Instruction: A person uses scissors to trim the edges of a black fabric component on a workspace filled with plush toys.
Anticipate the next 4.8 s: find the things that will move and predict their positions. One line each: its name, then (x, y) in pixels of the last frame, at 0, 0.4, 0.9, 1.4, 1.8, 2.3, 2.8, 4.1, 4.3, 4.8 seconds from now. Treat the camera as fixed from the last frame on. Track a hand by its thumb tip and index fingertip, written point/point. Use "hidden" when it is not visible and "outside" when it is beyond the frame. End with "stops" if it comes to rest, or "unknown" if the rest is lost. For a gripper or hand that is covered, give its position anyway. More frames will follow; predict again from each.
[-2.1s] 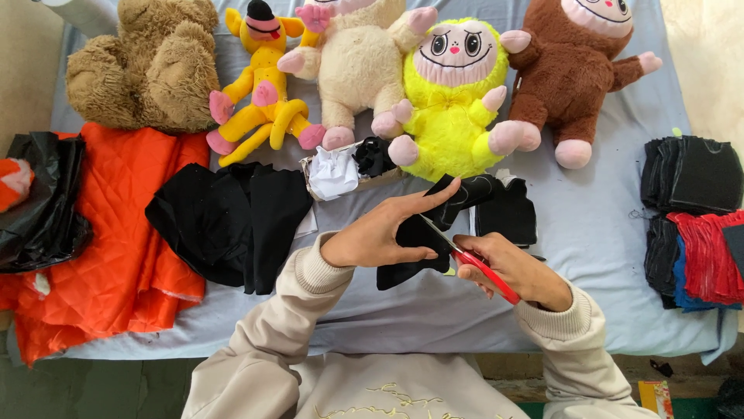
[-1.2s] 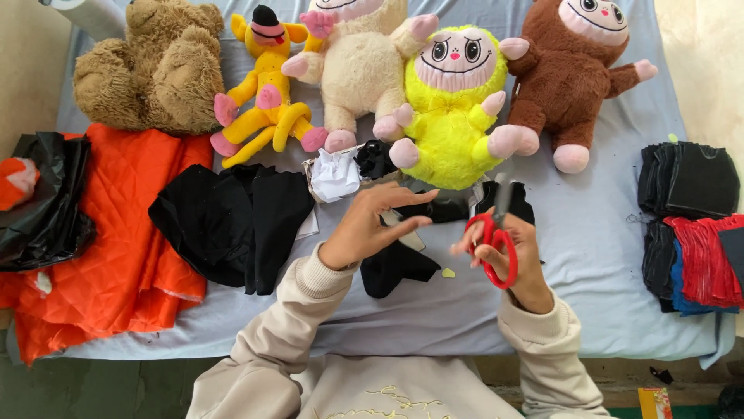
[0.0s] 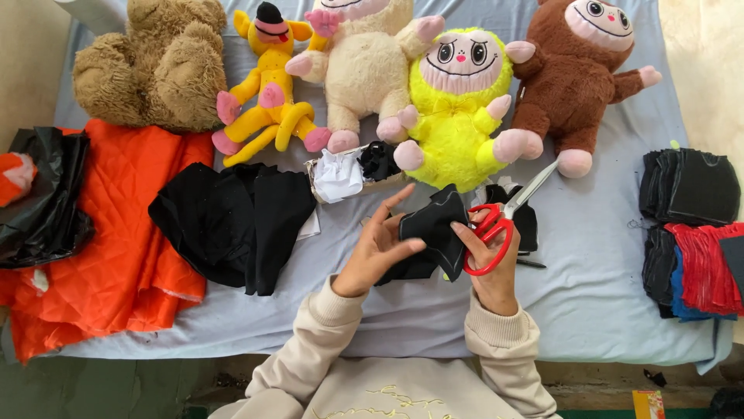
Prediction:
red-handled scissors: (501, 218) (493, 212) (492, 212) (489, 213) (493, 206) (453, 259) (447, 260) (451, 261) (455, 262) (456, 264)
black fabric piece with chalk outline: (436, 229) (429, 233) (427, 241) (427, 226) (424, 219) (400, 174) (401, 182) (407, 174) stops
left hand: (424, 244)/(413, 184) (413, 237)/(435, 238) (427, 239)/(431, 225) (418, 237)/(428, 221) (433, 238)/(440, 227) (419, 197)/(405, 164) (430, 220)/(417, 182) (433, 221)/(425, 176) (435, 220)/(429, 172) (429, 227)/(425, 177)
right hand: (461, 222)/(481, 215) (440, 221)/(464, 215) (464, 208)/(469, 215) (445, 221)/(464, 212) (447, 209)/(463, 200) (454, 255)/(423, 254) (445, 276)/(417, 270) (453, 278)/(428, 279) (458, 280)/(430, 280) (455, 284)/(436, 280)

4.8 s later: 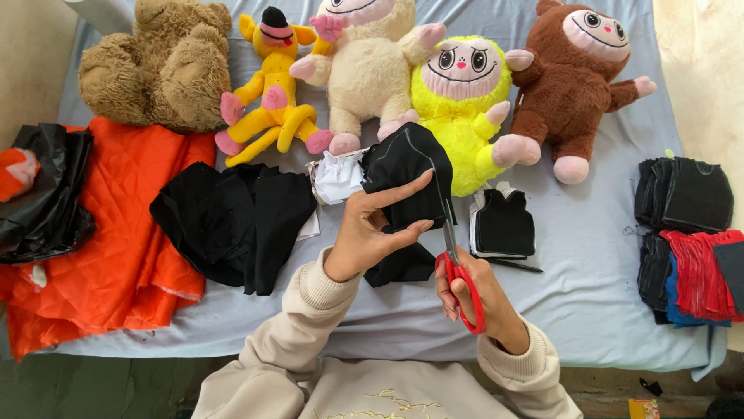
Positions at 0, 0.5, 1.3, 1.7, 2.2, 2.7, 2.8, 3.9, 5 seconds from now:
left hand: (429, 227)/(426, 178) (430, 226)/(427, 173) (433, 223)/(430, 170) (434, 222)/(430, 170) (431, 221)/(428, 167) (430, 225)/(425, 170) (430, 223)/(426, 168) (430, 223)/(423, 168) (442, 225)/(438, 163)
right hand: (453, 284)/(435, 281) (452, 284)/(436, 282) (453, 279)/(441, 281) (453, 276)/(442, 282) (449, 273)/(439, 282) (447, 271)/(438, 281) (446, 271)/(438, 282) (446, 269)/(439, 281) (459, 277)/(438, 269)

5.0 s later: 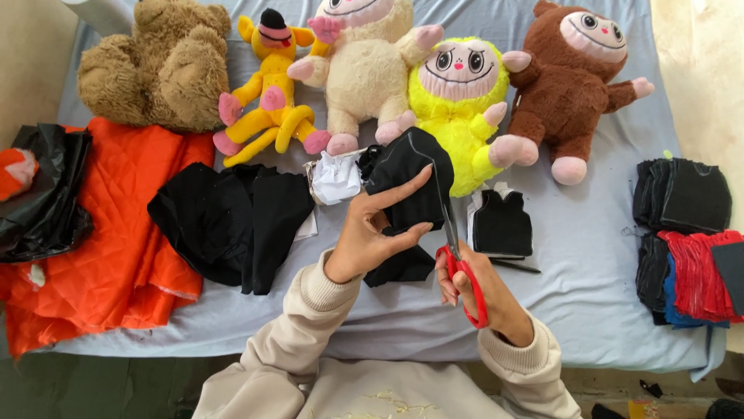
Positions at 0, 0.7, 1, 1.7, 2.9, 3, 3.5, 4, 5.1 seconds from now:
right hand: (455, 278)/(435, 270) (451, 271)/(436, 269) (449, 269)/(435, 269) (446, 265)/(436, 263) (446, 270)/(437, 265) (448, 270)/(436, 265) (451, 266)/(437, 270) (449, 263)/(437, 268) (447, 259)/(435, 268)

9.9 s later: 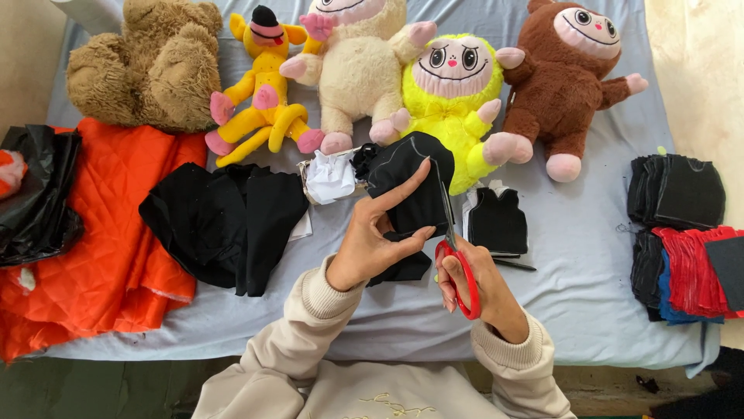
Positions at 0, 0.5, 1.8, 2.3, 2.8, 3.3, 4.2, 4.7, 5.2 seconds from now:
black fabric piece with chalk outline: (412, 180) (413, 180) (419, 187) (424, 191) (424, 187) (422, 188) (423, 187) (421, 188) (405, 180)
left hand: (427, 230)/(425, 170) (430, 230)/(428, 169) (440, 229)/(439, 158) (441, 238)/(439, 170) (439, 235)/(437, 172) (435, 236)/(435, 174) (439, 235)/(437, 172) (436, 233)/(432, 170) (424, 198)/(424, 166)
right hand: (443, 256)/(435, 269) (443, 256)/(435, 268) (454, 267)/(435, 265) (452, 255)/(430, 253) (450, 250)/(431, 252) (448, 247)/(431, 251) (448, 245)/(432, 249) (446, 245)/(431, 252) (440, 247)/(432, 263)

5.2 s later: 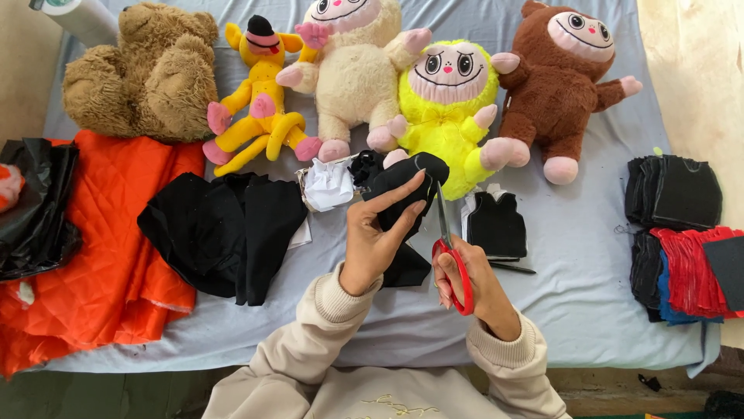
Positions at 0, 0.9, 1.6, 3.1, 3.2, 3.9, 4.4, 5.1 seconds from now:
red-handled scissors: (448, 248) (451, 257) (448, 257) (455, 253) (455, 253) (461, 258) stops
black fabric piece with chalk outline: (403, 189) (408, 199) (407, 195) (419, 209) (419, 210) stops
left hand: (422, 205)/(421, 175) (435, 211)/(425, 174) (433, 209)/(421, 166) (435, 235)/(437, 186) (434, 235)/(437, 185) (433, 247)/(439, 191) stops
right hand: (440, 253)/(432, 269) (455, 270)/(426, 273) (447, 269)/(426, 275) (451, 263)/(435, 273) (451, 264)/(436, 273) (453, 268)/(443, 278) (454, 270)/(447, 282) (455, 269)/(450, 284)

